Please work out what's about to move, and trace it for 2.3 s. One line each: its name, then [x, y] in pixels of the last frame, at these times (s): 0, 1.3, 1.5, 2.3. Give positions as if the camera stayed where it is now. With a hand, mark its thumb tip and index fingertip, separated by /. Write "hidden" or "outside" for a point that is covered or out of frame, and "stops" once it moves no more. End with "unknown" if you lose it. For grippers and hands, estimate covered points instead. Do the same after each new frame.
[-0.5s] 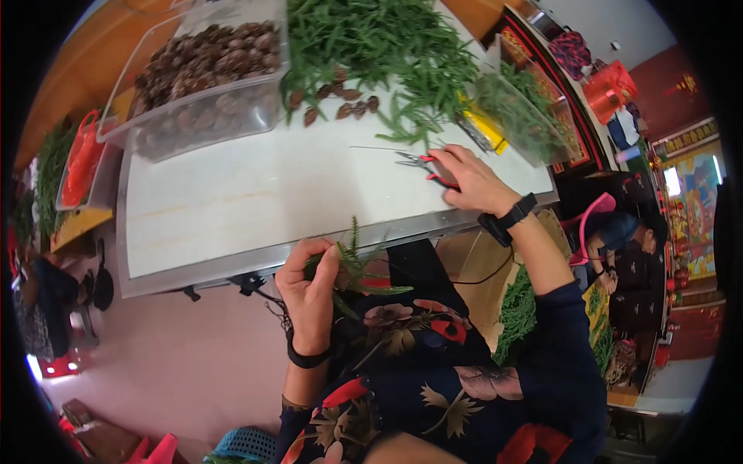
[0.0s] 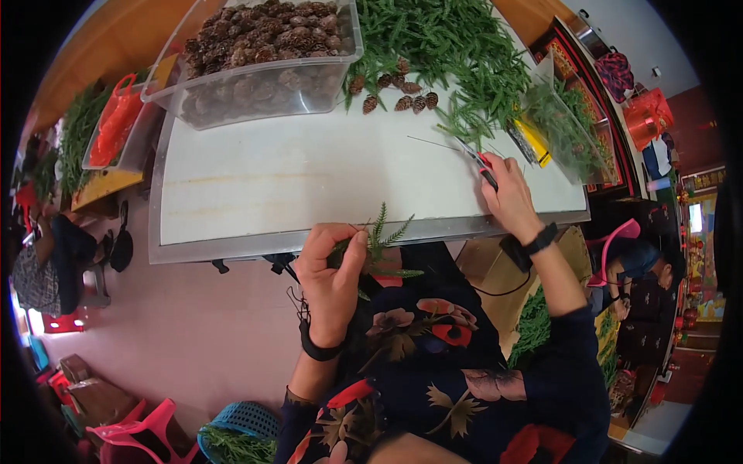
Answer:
red-handled pliers: [481, 165] [485, 218] [482, 220] [474, 210]
green artificial pine sprig bunch: [375, 252] [473, 261] [470, 267] [457, 261]
left hand: [359, 238]/[355, 235] [467, 221]/[466, 225] [467, 227]/[467, 235] [458, 228]/[452, 233]
right hand: [485, 185]/[483, 161] [495, 228]/[490, 205] [493, 226]/[487, 204] [487, 219]/[480, 196]

